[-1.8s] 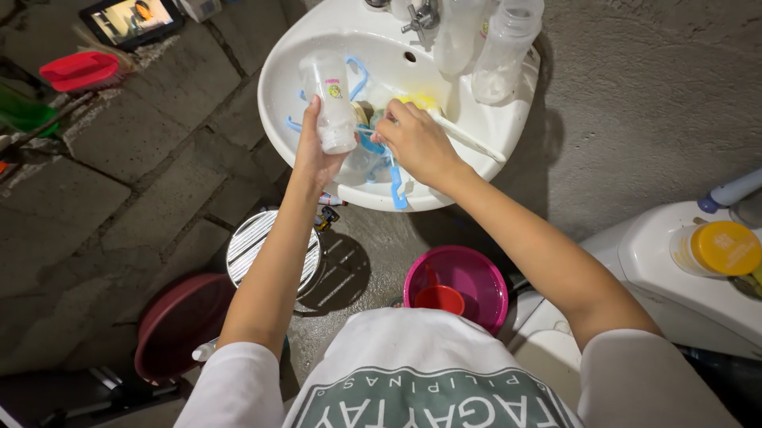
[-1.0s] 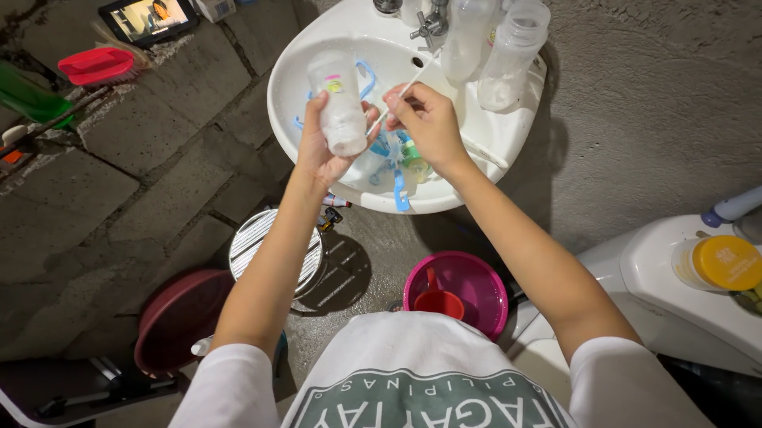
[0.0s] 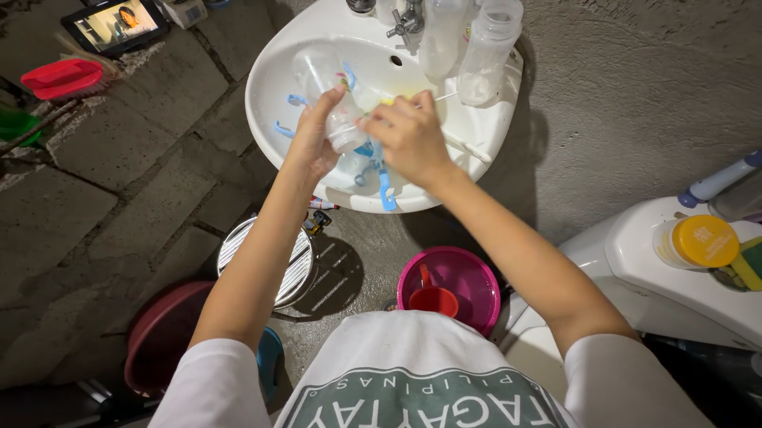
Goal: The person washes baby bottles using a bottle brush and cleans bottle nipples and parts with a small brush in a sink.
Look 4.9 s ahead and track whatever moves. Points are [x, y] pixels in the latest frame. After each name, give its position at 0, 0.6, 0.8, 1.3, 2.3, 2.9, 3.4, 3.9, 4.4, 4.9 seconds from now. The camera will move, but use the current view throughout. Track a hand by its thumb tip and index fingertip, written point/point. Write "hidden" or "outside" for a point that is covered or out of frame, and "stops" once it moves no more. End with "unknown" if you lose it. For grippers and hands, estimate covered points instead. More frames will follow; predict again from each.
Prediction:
clear baby bottle with cartoon print: [330, 99] [332, 94] [337, 89] [337, 84] [347, 83] [339, 81] [345, 75] [334, 79] stops
thin white small brush: [407, 108] [402, 111] [402, 113] [406, 106] [405, 118] [396, 119] [402, 110] [410, 101] [416, 98] [396, 108]
left hand: [337, 89]/[347, 88] [334, 85]/[350, 89] [341, 84]/[347, 82] [329, 77]/[355, 82] [321, 82]/[360, 89] [309, 81]/[357, 85] [331, 71]/[364, 79] [325, 70]/[352, 76] [332, 65]/[353, 76] [341, 69]/[356, 79]
right hand: [379, 131]/[358, 127] [400, 119]/[380, 115] [376, 126]/[366, 127] [402, 115]/[384, 111] [393, 122]/[379, 118] [388, 127]/[372, 119] [391, 121]/[376, 115] [390, 116]/[379, 112] [397, 113]/[380, 111] [375, 127]/[362, 125]

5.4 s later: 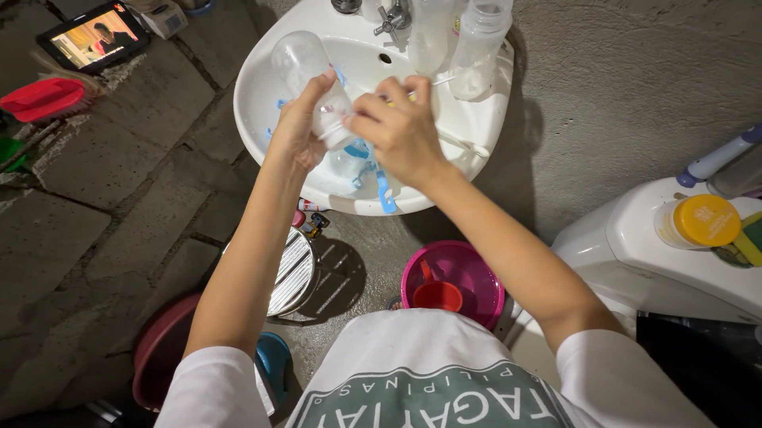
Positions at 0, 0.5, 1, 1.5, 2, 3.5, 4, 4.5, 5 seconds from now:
clear baby bottle with cartoon print: [314, 89] [317, 88] [314, 80] [325, 86] [302, 88] [322, 93] [309, 94] stops
thin white small brush: [399, 101] [402, 102] [409, 95] [394, 115] [405, 103] [388, 123] [397, 111] [394, 107] [388, 120]
left hand: [325, 73]/[338, 81] [313, 69]/[336, 80] [311, 60]/[336, 74] [340, 73]/[343, 85] [294, 72]/[320, 85] [332, 85]/[336, 90] [315, 86]/[333, 92] [287, 84]/[323, 93] [312, 84]/[330, 91]
right hand: [368, 121]/[353, 122] [380, 115]/[367, 115] [384, 112]/[369, 112] [371, 126]/[356, 128] [379, 118]/[364, 126] [362, 139]/[345, 143] [373, 126]/[358, 129] [386, 117]/[367, 121] [381, 127]/[361, 128]

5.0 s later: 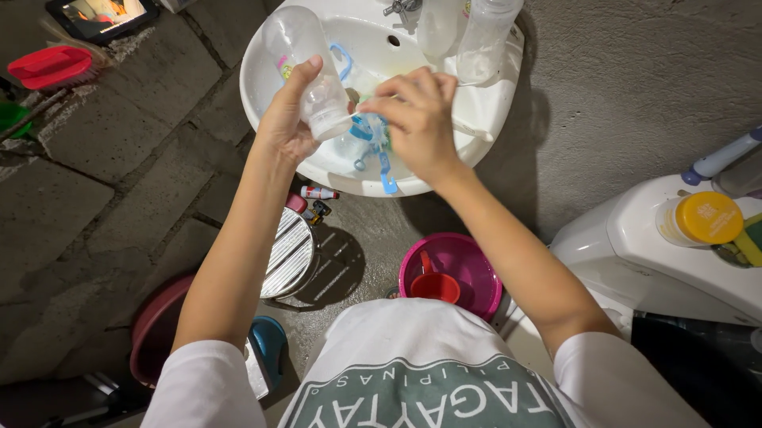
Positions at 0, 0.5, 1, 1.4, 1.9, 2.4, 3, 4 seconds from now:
clear baby bottle with cartoon print: [308, 73] [310, 80] [308, 74] [313, 75] [312, 75] [310, 69] [312, 72] [331, 64]
thin white small brush: [393, 102] [398, 100] [419, 90] [398, 94] [400, 89] [400, 92] [393, 93] [418, 81]
left hand: [314, 62]/[333, 70] [316, 61]/[331, 72] [307, 57]/[328, 71] [321, 58]/[334, 66] [323, 60]/[335, 65] [323, 51]/[335, 60] [315, 47]/[333, 63] [339, 45]/[354, 59]
right hand: [385, 109]/[364, 110] [390, 107]/[369, 110] [402, 99]/[388, 96] [375, 114]/[354, 115] [367, 116]/[347, 115] [390, 101]/[364, 101] [398, 100]/[374, 96] [399, 99]/[375, 100]

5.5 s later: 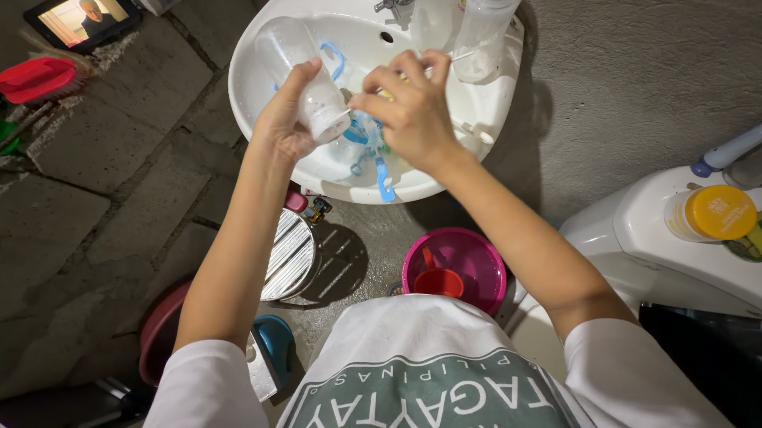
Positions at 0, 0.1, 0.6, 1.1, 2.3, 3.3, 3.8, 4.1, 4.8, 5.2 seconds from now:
clear baby bottle with cartoon print: [304, 80] [306, 81] [299, 88] [300, 83] outside outside stops
thin white small brush: [401, 87] [380, 102] [346, 137] [356, 175] [386, 68] [420, 96] [393, 90] [374, 86] [333, 77] [350, 69]
blue bottle handle ring: [357, 133] [357, 133] [357, 133] [357, 133] [357, 133] [357, 133] [330, 129] [272, 66] [286, 85] [292, 87]
left hand: [317, 63]/[329, 74] [319, 61]/[330, 70] [289, 59]/[319, 73] [291, 67]/[311, 71] outside [355, 120]/[372, 86] [339, 152]/[333, 135] [286, 105]/[273, 89] [303, 101]/[292, 85] [355, 103]/[355, 95]
right hand: [373, 104]/[354, 107] [357, 119]/[340, 120] [354, 143]/[336, 117] [332, 111]/[324, 109] [396, 92]/[376, 89] [421, 118]/[415, 114] [394, 113]/[400, 105] [403, 109]/[397, 103] [334, 94]/[337, 89] [342, 54]/[341, 58]

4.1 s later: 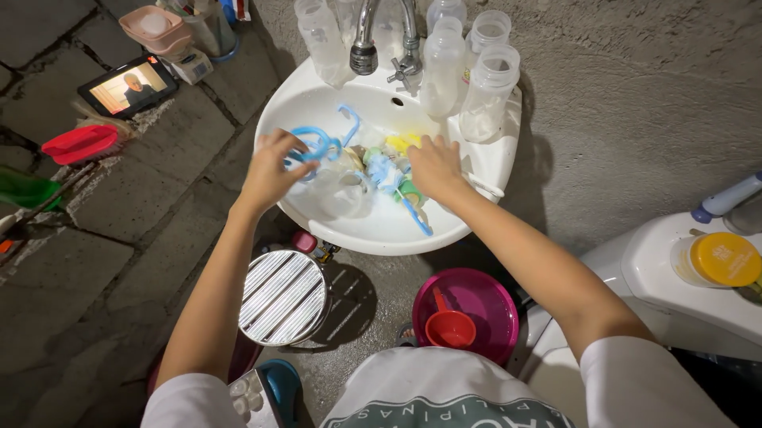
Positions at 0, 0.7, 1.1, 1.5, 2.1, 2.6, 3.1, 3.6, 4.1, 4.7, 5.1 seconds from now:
thin white small brush: [396, 154] [360, 148] [379, 147] hidden hidden hidden hidden [469, 189] stops
blue bottle brush with hooked handle: [400, 195] [400, 195] [400, 195] [400, 195] [395, 178] [412, 197] [459, 205] [409, 206] [403, 168] [398, 168] [393, 158]
blue bottle handle ring: [311, 145] [320, 158] stops
clear bottle nipple: hidden hidden [361, 158] [357, 181] [343, 186] [343, 171] [322, 162] [340, 163] [374, 169] stops
left hand: [315, 170]/[304, 156] [330, 165]/[321, 151] [377, 166]/[376, 158] [354, 161]/[365, 169] [343, 185]/[352, 178] [347, 171]/[355, 162] [325, 159]/[313, 159] [328, 162]/[342, 152] [373, 170]/[377, 160] [372, 171]/[379, 160] [379, 175]/[376, 160]
right hand: [420, 169]/[413, 164] [357, 157]/[360, 153] [368, 128]/[366, 130] [385, 157]/[395, 158] [379, 191]/[382, 192] [383, 164]/[384, 159] [431, 215]/[424, 199] [407, 195]/[404, 193] [390, 156]/[397, 147] [388, 157]/[394, 150] [383, 150]/[396, 150]

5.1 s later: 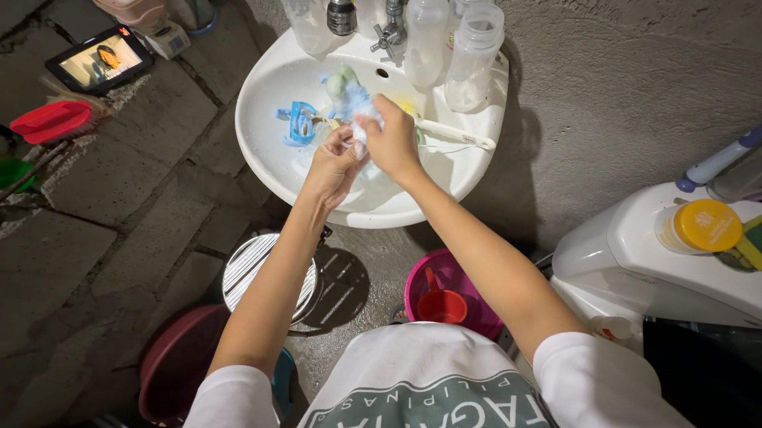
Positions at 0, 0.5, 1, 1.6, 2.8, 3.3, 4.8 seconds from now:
thin white small brush: [445, 151] [445, 151] [445, 151] [453, 152] [367, 138] [360, 135] [354, 132]
blue bottle brush with hooked handle: [362, 113] [357, 115] [362, 126] [370, 181] stops
clear bottle nipple: [357, 143] [348, 138] [343, 149] [350, 158] [347, 141] [343, 136] [345, 135]
left hand: [360, 145]/[357, 130] [354, 136]/[358, 130] [343, 146]/[351, 138] [345, 154]/[356, 148] [350, 149]/[352, 136] [347, 144]/[348, 130] [348, 145]/[350, 130]
right hand: [362, 117]/[375, 116] [361, 123]/[367, 116] [362, 134]/[372, 130] [420, 149]/[417, 150] [363, 147]/[369, 148] [363, 138]/[363, 134] [362, 144]/[365, 141]

